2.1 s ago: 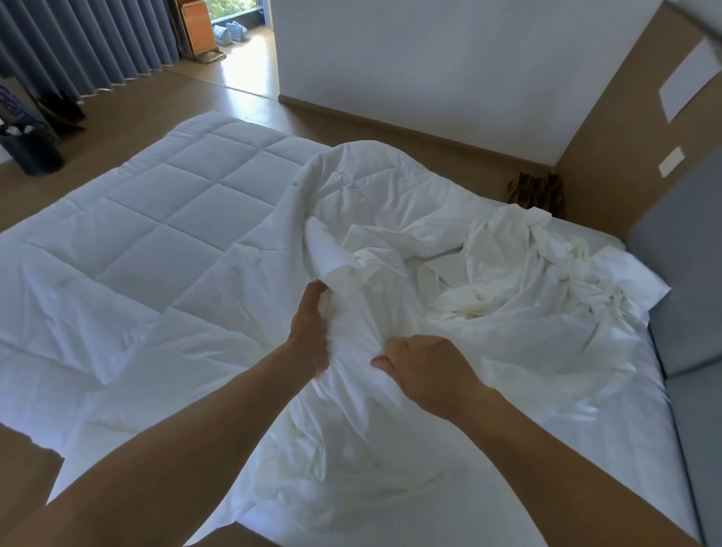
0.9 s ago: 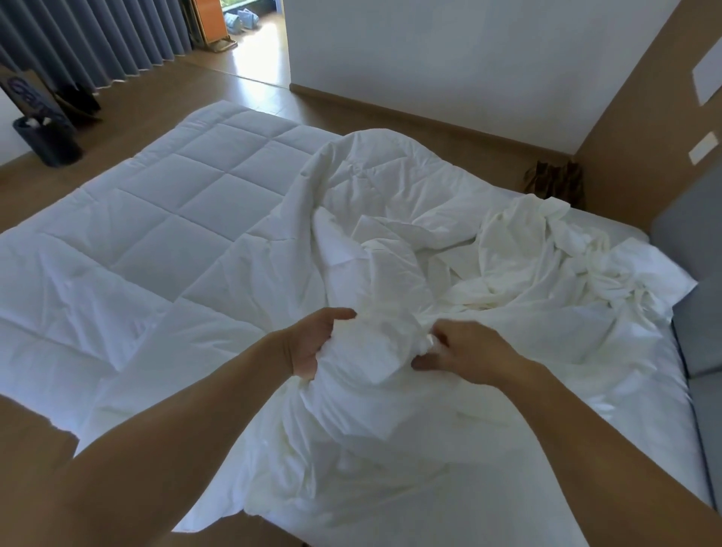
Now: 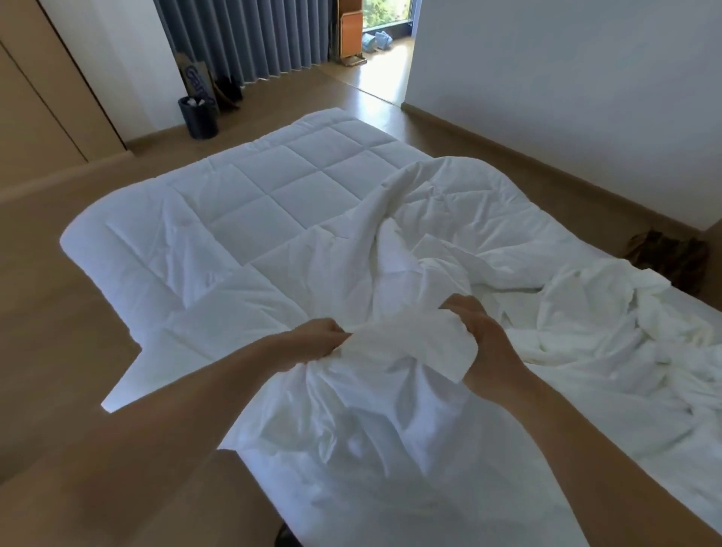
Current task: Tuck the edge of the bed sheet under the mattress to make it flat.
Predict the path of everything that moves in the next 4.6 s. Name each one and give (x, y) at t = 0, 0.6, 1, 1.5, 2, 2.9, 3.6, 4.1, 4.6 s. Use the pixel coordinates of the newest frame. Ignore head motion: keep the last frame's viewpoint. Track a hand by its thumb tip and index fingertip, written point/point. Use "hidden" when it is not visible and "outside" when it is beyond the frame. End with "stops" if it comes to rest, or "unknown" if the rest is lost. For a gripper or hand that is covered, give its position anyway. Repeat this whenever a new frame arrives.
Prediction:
white bed sheet: (463, 378) (467, 402) (489, 458) (529, 526) (529, 518) (469, 479) (449, 463) (449, 460) (455, 451)
white quilted duvet: (305, 231) (305, 231) (305, 231) (305, 231) (305, 231) (305, 231) (259, 290) (268, 284) (271, 285)
left hand: (359, 342)/(348, 349) (413, 399)/(425, 400) (370, 439)/(379, 401) outside outside (350, 472)/(355, 458) (370, 485)/(376, 417) (264, 446)/(271, 434) outside/(419, 480)
right hand: (427, 343)/(431, 343) (416, 439)/(426, 437) outside outside outside outside/(541, 545) outside/(531, 529) outside outside/(568, 504)

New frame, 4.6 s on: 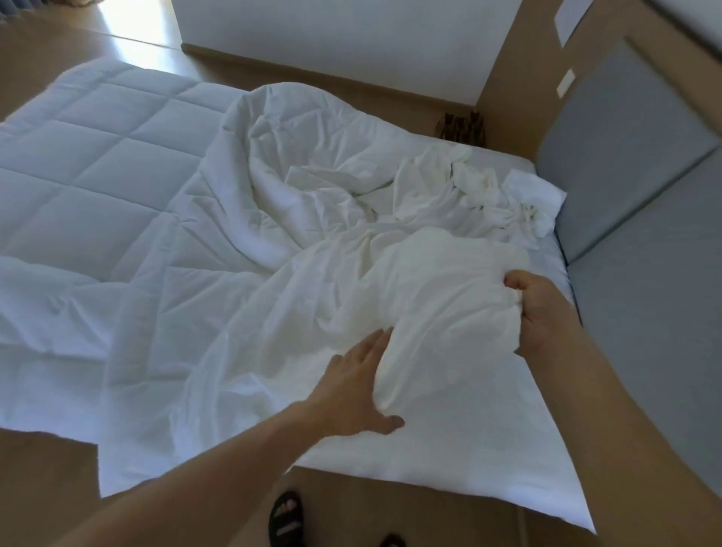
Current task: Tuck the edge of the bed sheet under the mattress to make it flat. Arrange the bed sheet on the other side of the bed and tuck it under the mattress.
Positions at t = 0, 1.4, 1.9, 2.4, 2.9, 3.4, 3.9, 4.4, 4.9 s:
white bed sheet: (400, 282) (540, 340) (574, 342) (507, 338) (501, 338) (594, 352) (508, 339) (509, 358) (486, 373)
white quilted duvet: (169, 226) (372, 263) (445, 262) (316, 247) (357, 255) (534, 242) (391, 272) (213, 244) (213, 244)
left hand: (402, 418)/(383, 329) (518, 463)/(515, 442) (485, 349)/(441, 298) (355, 301)/(343, 304) (482, 356)/(479, 293) (669, 346)/(666, 324) (510, 481)/(505, 415) (432, 476)/(455, 414) (385, 455)/(352, 426)
right hand: (487, 290)/(478, 267) (662, 424)/(664, 424) (668, 390)/(650, 377) (674, 376)/(675, 379) (603, 370)/(592, 359) outside (635, 425)/(643, 413) (510, 470)/(505, 433) (472, 465)/(465, 448)

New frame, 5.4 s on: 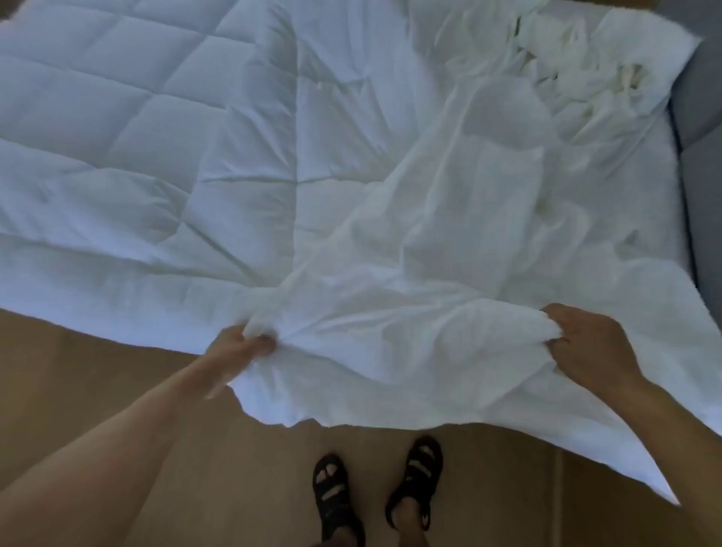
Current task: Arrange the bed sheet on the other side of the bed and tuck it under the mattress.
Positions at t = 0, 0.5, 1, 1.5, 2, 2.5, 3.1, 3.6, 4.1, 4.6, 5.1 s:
white bed sheet: (485, 259) (421, 239) (379, 244) (350, 201) (312, 233) (275, 169) outside stops
left hand: (280, 348)/(271, 337) (205, 274)/(198, 284) (190, 284)/(213, 291) (112, 223)/(93, 239) (141, 255)/(164, 270) (80, 182)/(70, 201) (25, 181)/(24, 170) outside outside outside outside
right hand: (551, 333)/(537, 328) (443, 362)/(433, 321) (326, 349)/(313, 307) (383, 303)/(360, 262) (255, 350)/(269, 283) (273, 251)/(283, 239) (100, 211)/(132, 171) outside outside outside outside

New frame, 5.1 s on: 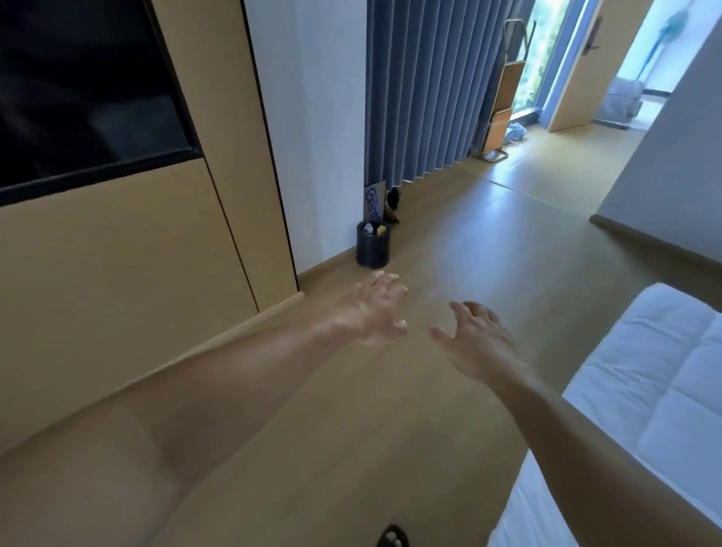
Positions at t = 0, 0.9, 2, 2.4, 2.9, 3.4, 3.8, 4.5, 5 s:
left hand: (406, 320)/(405, 283) (554, 183)/(559, 167) (717, 137)/outside outside outside outside outside outside unknown
right hand: (432, 324)/(452, 299) (573, 185)/(590, 180) outside outside outside outside outside outside outside

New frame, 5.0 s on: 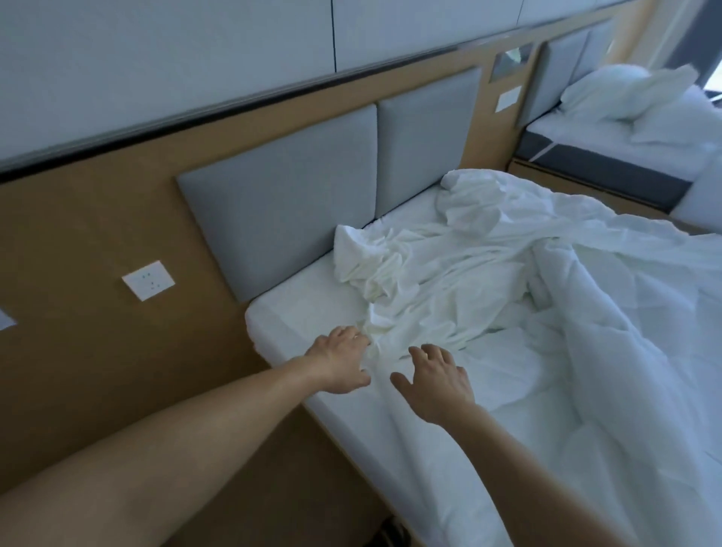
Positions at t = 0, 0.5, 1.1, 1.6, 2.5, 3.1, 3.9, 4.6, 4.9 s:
white bed sheet: (463, 254) (463, 254) (455, 264) (465, 241) (463, 247) (465, 247) (464, 239) (470, 237) (475, 246)
left hand: (370, 371)/(366, 336) (407, 318)/(409, 298) (430, 313)/(430, 305) (455, 277)/(456, 279) (444, 297)/(435, 291) (438, 333)/(436, 325) (468, 262)/(455, 268) (476, 258)/(474, 288) (487, 271)/(480, 280)
right hand: (394, 371)/(413, 347) (434, 328)/(452, 324) (457, 325)/(478, 335) (434, 291)/(433, 291) (434, 361)/(421, 362) (461, 317)/(461, 320) (476, 281)/(486, 282) (486, 272)/(474, 263) (471, 269)/(471, 278)

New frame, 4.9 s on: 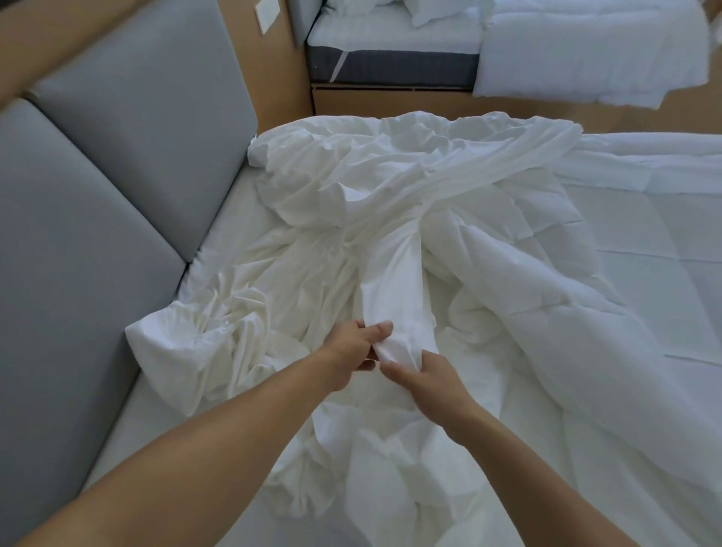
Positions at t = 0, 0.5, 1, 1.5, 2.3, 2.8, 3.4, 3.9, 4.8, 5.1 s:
white bed sheet: (350, 276) (358, 279) (355, 280) (354, 283) (351, 289) (342, 292) (345, 295) (354, 299) (367, 295) (356, 293)
left hand: (393, 325)/(388, 338) (384, 342)/(383, 335) (391, 358)/(396, 367) (391, 356)/(393, 388) (381, 355)/(376, 358) (396, 330)/(370, 360) (389, 392)/(396, 428) (376, 360)/(376, 360) (406, 334)/(406, 337) (400, 372)/(414, 396)
right hand: (378, 360)/(382, 361) (408, 367)/(395, 351) (393, 390)/(386, 364) (415, 371)/(398, 360) (405, 370)/(399, 356) (362, 418)/(375, 382) (400, 375)/(386, 371) (424, 370)/(430, 357) (435, 392)/(426, 369) (419, 384)/(407, 358)

